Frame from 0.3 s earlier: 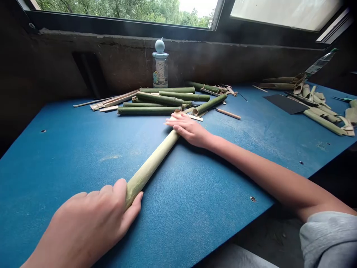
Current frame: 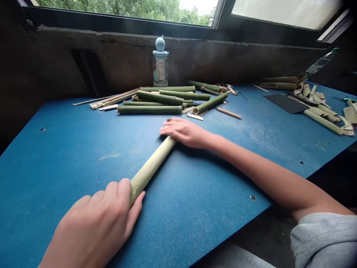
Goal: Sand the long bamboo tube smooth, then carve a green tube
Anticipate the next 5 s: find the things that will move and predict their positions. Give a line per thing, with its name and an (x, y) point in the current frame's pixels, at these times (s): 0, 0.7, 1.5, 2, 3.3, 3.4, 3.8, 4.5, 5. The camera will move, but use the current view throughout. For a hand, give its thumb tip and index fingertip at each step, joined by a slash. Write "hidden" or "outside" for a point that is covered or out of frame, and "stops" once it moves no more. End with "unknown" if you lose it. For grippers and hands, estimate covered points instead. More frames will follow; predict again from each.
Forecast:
long pale bamboo tube: (151, 165) (151, 159) (153, 160) (154, 156) (155, 153) (156, 152) (155, 155) stops
worn tan-backed sandpaper: (171, 124) (183, 112) (180, 114) (182, 115) (218, 124) (216, 118) stops
left hand: (138, 200)/(120, 210) (132, 193)/(113, 199) (134, 190)/(121, 194) (137, 184)/(123, 188) (135, 183)/(120, 186) (135, 183)/(120, 186) (135, 182)/(121, 183) (137, 182)/(120, 186) (138, 182)/(121, 186)
right hand: (171, 135)/(160, 137) (178, 122)/(170, 119) (179, 126)/(171, 122) (174, 127)/(166, 122) (212, 110)/(215, 111) (215, 106)/(214, 107) (187, 130)/(187, 132) (187, 132)/(187, 134) (187, 136)/(187, 138)

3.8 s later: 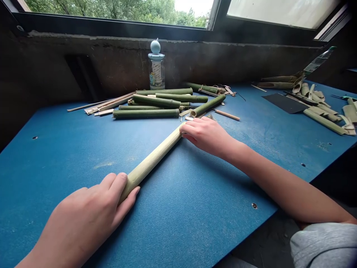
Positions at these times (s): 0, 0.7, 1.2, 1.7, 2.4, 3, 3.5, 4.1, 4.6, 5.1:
long pale bamboo tube: (151, 161) (150, 163) (150, 162) (151, 161) (150, 161) (149, 163) (149, 168) (151, 171) (152, 172) (154, 173)
worn tan-backed sandpaper: (213, 121) (213, 121) (213, 121) (213, 121) (210, 131) (209, 136) (180, 133) (179, 129) (185, 120) (185, 119)
left hand: (130, 191)/(115, 193) (131, 192)/(114, 196) (133, 192)/(114, 196) (133, 192)/(115, 196) (132, 192)/(113, 198) (132, 192)/(111, 200) (134, 197)/(118, 204) (137, 202)/(121, 211) unknown
right hand: (184, 134)/(184, 136) (184, 136)/(184, 138) (184, 141)/(184, 143) (187, 144)/(190, 146) (186, 130)/(184, 132) (200, 126)/(216, 128) (174, 144)/(168, 135) (172, 141)/(164, 133) (176, 128)/(170, 124) (169, 131)/(159, 130)

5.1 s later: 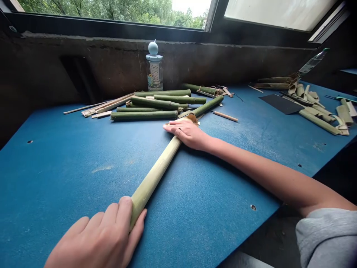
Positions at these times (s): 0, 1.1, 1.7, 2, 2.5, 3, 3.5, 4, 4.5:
long pale bamboo tube: (153, 176) (158, 171) (156, 172) (158, 171) (158, 170) (151, 166) (152, 171) (153, 169) (155, 171)
worn tan-backed sandpaper: (185, 123) (188, 120) (159, 156) (185, 119) (187, 117) (187, 119) (186, 120) (186, 120) (184, 122)
left hand: (142, 213)/(124, 222) (145, 212)/(125, 219) (141, 207)/(127, 218) (143, 211)/(130, 223) (144, 209)/(129, 220) (132, 201)/(111, 217) (134, 206)/(116, 220) (134, 203)/(115, 221) (139, 211)/(120, 226)
right hand: (168, 134)/(159, 133) (170, 132)/(158, 129) (152, 168)/(137, 162) (169, 129)/(161, 129) (171, 128)/(162, 130) (166, 129)/(157, 123) (167, 131)/(159, 127) (169, 126)/(161, 122) (162, 137)/(155, 139)

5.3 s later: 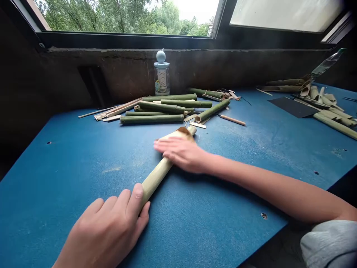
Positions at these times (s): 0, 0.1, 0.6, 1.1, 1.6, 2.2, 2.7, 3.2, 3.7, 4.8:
long pale bamboo tube: (161, 171) (164, 167) (164, 175) (169, 172) (170, 173) (167, 175) (168, 178) (172, 171) (169, 173) (167, 174)
worn tan-backed sandpaper: (176, 139) (194, 121) (182, 132) (193, 127) (191, 131) (182, 136) (177, 141) (188, 128) (184, 133) (186, 131)
left hand: (144, 205)/(138, 193) (143, 205)/(138, 193) (144, 217)/(143, 196) (154, 217)/(149, 195) (147, 219)/(155, 195) (139, 216)/(152, 196) (136, 220)/(152, 199) (143, 216)/(150, 197) (147, 213)/(150, 199) (147, 211)/(148, 199)
right hand: (167, 151)/(155, 147) (177, 132)/(170, 133) (174, 146)/(163, 144) (172, 144)/(163, 140) (175, 142)/(166, 140) (174, 147)/(164, 146) (168, 152)/(159, 153) (177, 137)/(170, 137) (177, 140)/(169, 135) (176, 142)/(167, 137)

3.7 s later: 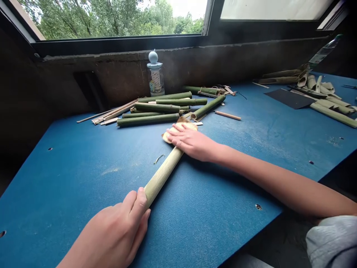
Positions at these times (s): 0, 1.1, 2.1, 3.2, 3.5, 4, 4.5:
long pale bamboo tube: (165, 171) (163, 172) (163, 161) (157, 156) (156, 154) (152, 154) (151, 156)
worn tan-backed sandpaper: (178, 132) (180, 129) (145, 161) (136, 165) (177, 119) (169, 124) (162, 132)
left hand: (145, 210)/(147, 197) (144, 208)/(145, 197) (142, 196)/(125, 208) (134, 193)/(109, 205) (134, 189)/(114, 190) (132, 186)/(108, 200) (136, 192)/(107, 205)
right hand: (172, 139)/(164, 135) (170, 141)/(162, 137) (149, 183)/(133, 170) (142, 186)/(125, 176) (172, 127)/(166, 121) (163, 136)/(156, 134) (157, 149)/(150, 143)

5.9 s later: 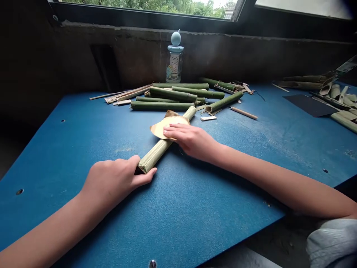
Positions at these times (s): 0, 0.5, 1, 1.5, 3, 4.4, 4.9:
long pale bamboo tube: (166, 141) (171, 138) (171, 138) (170, 137) (169, 131) stops
worn tan-backed sandpaper: (170, 126) (193, 108) (184, 113) (157, 138) (180, 109) (161, 138) (159, 140)
left hand: (153, 173)/(128, 175) (153, 173)/(129, 177) (152, 172)/(130, 177) (152, 174)/(129, 181) (113, 70)/(104, 67) (102, 65)/(101, 68) (99, 54)/(98, 57)
right hand: (173, 143)/(160, 141) (191, 120)/(182, 119) (186, 128)/(175, 126) (167, 150)/(154, 150) (167, 136)/(156, 129) (161, 159)/(145, 152) (159, 164)/(142, 155)

